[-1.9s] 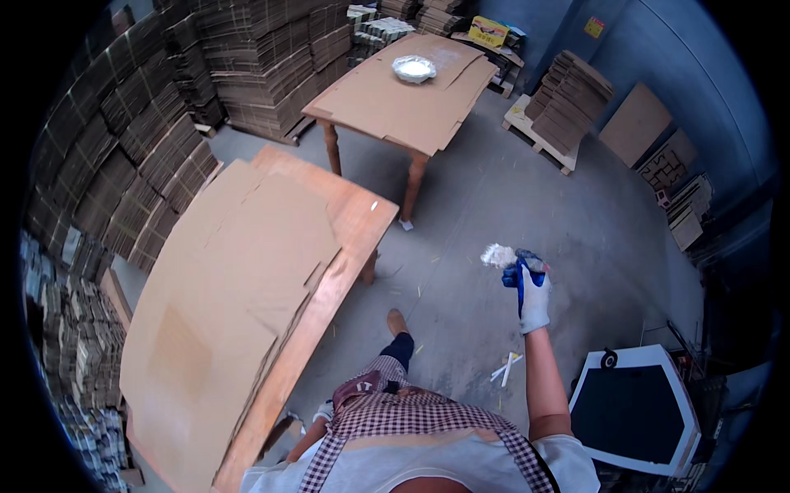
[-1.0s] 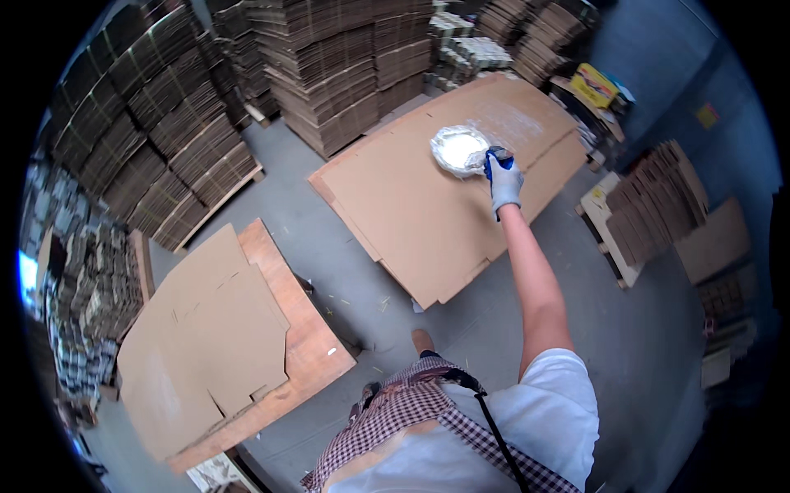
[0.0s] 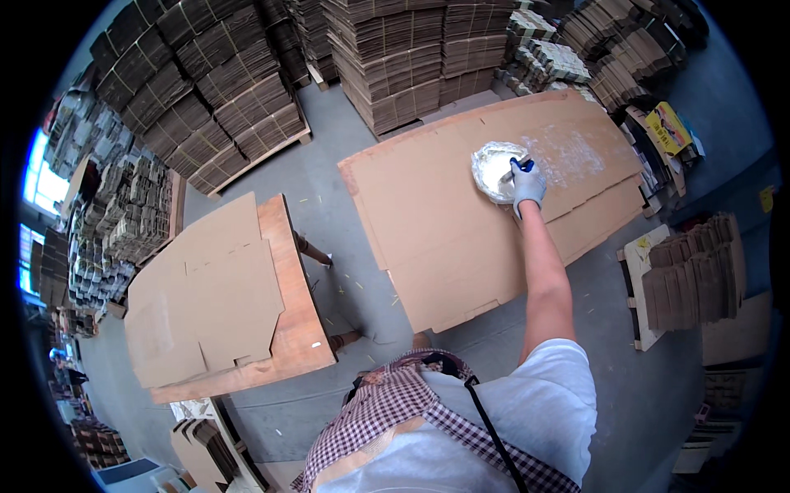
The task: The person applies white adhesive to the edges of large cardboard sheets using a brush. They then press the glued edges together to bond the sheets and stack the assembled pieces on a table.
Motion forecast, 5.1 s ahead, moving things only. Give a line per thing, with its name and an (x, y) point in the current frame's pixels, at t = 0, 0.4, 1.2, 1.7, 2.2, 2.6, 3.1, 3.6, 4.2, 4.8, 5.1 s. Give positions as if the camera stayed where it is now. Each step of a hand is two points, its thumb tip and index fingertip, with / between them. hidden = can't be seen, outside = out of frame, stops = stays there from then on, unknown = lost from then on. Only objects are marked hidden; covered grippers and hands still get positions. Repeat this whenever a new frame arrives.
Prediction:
glue brush: (513, 170) (515, 173) (360, 244) (177, 350) (137, 362) (132, 348) (134, 342) (137, 342) (130, 348) (129, 343) (133, 341)
left hand: (336, 406)/(336, 408) (336, 410)/(337, 413) (338, 458)/(341, 458) (280, 461)/(282, 460) (192, 425)/(191, 422) (147, 389)/(148, 388) (144, 371)/(149, 366) stops
right hand: (512, 162)/(525, 165) (525, 159)/(522, 168) (376, 236)/(368, 255) (182, 344)/(180, 348) (136, 357)/(136, 354) (132, 347)/(132, 343) (132, 341)/(134, 336) (137, 345)/(139, 340) (130, 351)/(131, 344) (128, 346)/(130, 340) (133, 344)/(133, 338)

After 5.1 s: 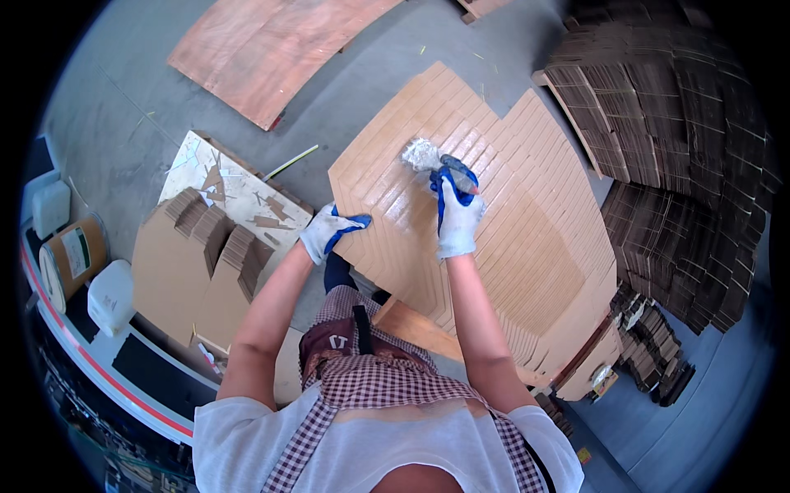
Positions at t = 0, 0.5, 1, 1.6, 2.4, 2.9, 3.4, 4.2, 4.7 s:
glue brush: (437, 164) (406, 124) (376, 161) (445, 197) (456, 173) (418, 159) (399, 135) (406, 219) (515, 377)
left hand: (366, 221)/(366, 204) (368, 222)/(368, 206) (366, 224)/(369, 204) (365, 220)/(366, 204) (360, 221)/(361, 202) (364, 219)/(365, 204) (362, 221)/(363, 203) (343, 212)/(352, 198) (270, 266)/(268, 272)
right hand: (444, 180)/(452, 169) (407, 140)/(423, 127) (372, 178)/(384, 159) (441, 213)/(456, 198) (450, 185)/(464, 171) (421, 176)/(437, 160) (389, 152)/(404, 139) (409, 238)/(421, 220) (505, 389)/(513, 380)

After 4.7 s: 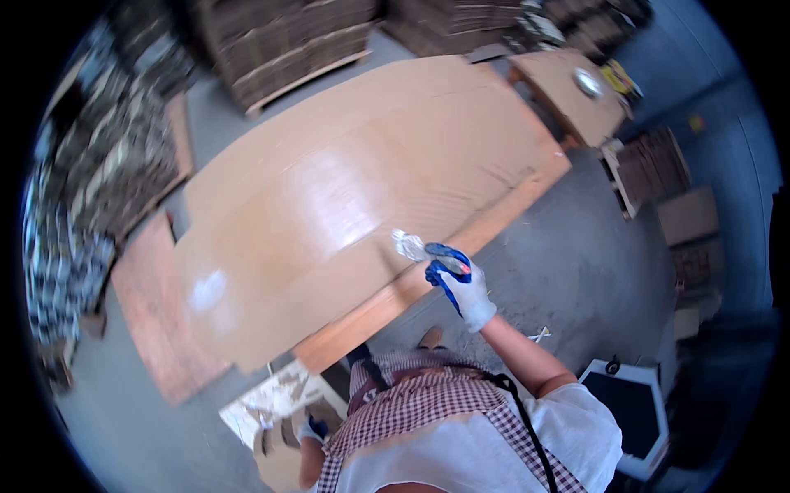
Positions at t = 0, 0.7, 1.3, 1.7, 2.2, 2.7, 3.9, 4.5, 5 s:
glue brush: (426, 253) (635, 246) (638, 176) (628, 146) (629, 138) (628, 134) (600, 179) (595, 193) (598, 186)
plastic-lined bowl of white glue: (588, 83) (588, 83) (588, 83) (588, 83) (580, 79) (582, 71) (545, 168) (514, 169) (515, 169)
left hand: (308, 408)/(313, 412) (454, 284)/(451, 283) (583, 152)/(582, 156) (584, 96)/(580, 102) (568, 84)/(567, 90) (568, 76)/(563, 74) (529, 182)/(525, 182) (498, 184)/(497, 186) (538, 207)/(536, 211)
right hand: (437, 271)/(434, 254) (645, 261)/(636, 248) (644, 189)/(639, 184) (635, 155)/(629, 153) (636, 146)/(630, 144) (636, 142)/(629, 140) (609, 183)/(603, 184) (603, 195)/(599, 195) (608, 189)/(602, 190)

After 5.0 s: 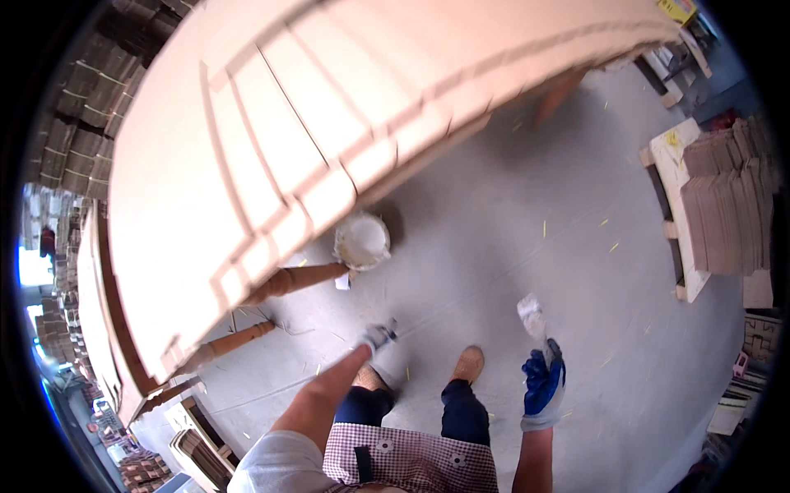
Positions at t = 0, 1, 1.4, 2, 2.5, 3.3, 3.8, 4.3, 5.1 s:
glue brush: (538, 333) hidden hidden outside outside outside hidden hidden hidden
left hand: (393, 325)/(392, 331) outside outside stops

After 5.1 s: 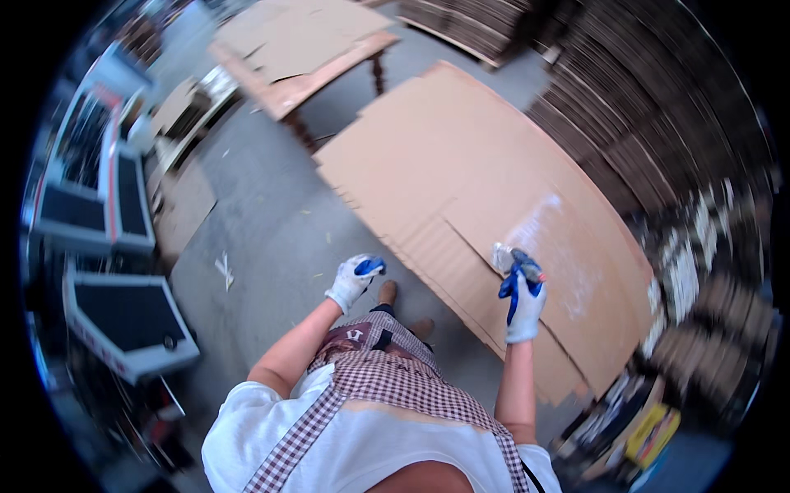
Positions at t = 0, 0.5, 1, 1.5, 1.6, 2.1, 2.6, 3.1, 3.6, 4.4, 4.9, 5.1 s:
glue brush: (513, 263) (345, 271) (386, 250) (355, 240) (355, 240) hidden hidden hidden hidden hidden hidden hidden
left hand: (377, 269)/(375, 265) (277, 333)/(283, 341) (287, 351)/(291, 352) (287, 364)/(293, 368) (283, 361)/(288, 363) (231, 321)/(236, 325) (202, 248)/(204, 252) (192, 242)/(195, 253) (163, 151)/(166, 154) (150, 22)/(154, 17) (162, 13)/(166, 9) (192, 14)/(197, 11)
right hand: (515, 271)/(515, 258) (355, 287)/(357, 276) (384, 257)/(395, 252) (336, 289)/(335, 290) (310, 273)/(311, 269) (102, 156)/(109, 129) (71, 128)/(73, 115) (111, 70)/(117, 59) (200, 83)/(198, 85) (239, 89)/(238, 92) (229, 83)/(229, 86) (230, 82)/(232, 85)

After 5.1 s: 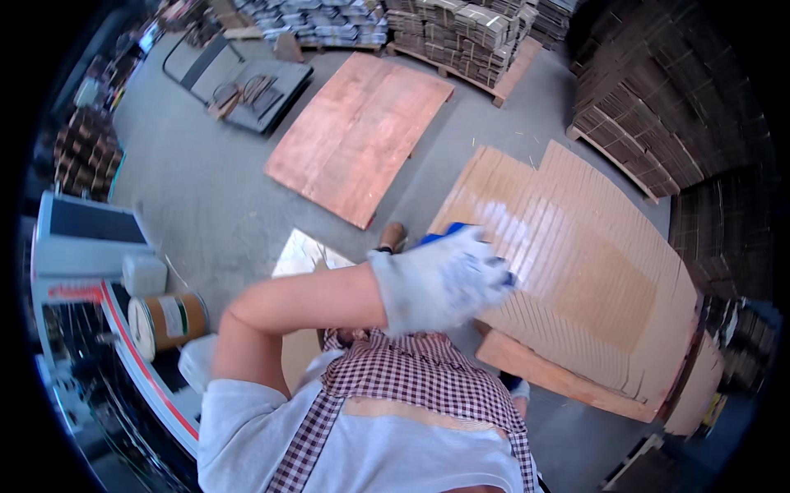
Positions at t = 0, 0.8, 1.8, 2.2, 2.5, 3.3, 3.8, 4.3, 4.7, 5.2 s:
left hand: (469, 303)/(487, 284) (333, 194)/(330, 199) (424, 115)/(419, 120) (387, 94)/(382, 99) (410, 75)/(404, 83) (416, 128)/(421, 131) (462, 137)/(463, 138) (477, 123)/(478, 123) (500, 119)/(501, 122) (494, 152)/(491, 154)
right hand: (518, 360)/(511, 356) (491, 383)/(486, 377) (356, 350)/(356, 357) (449, 178)/(447, 188) (493, 109)/(498, 119) (470, 42)/(473, 46) (429, 35)/(434, 36) (436, 33)/(427, 37) (396, 55)/(400, 58) (407, 70)/(412, 71)

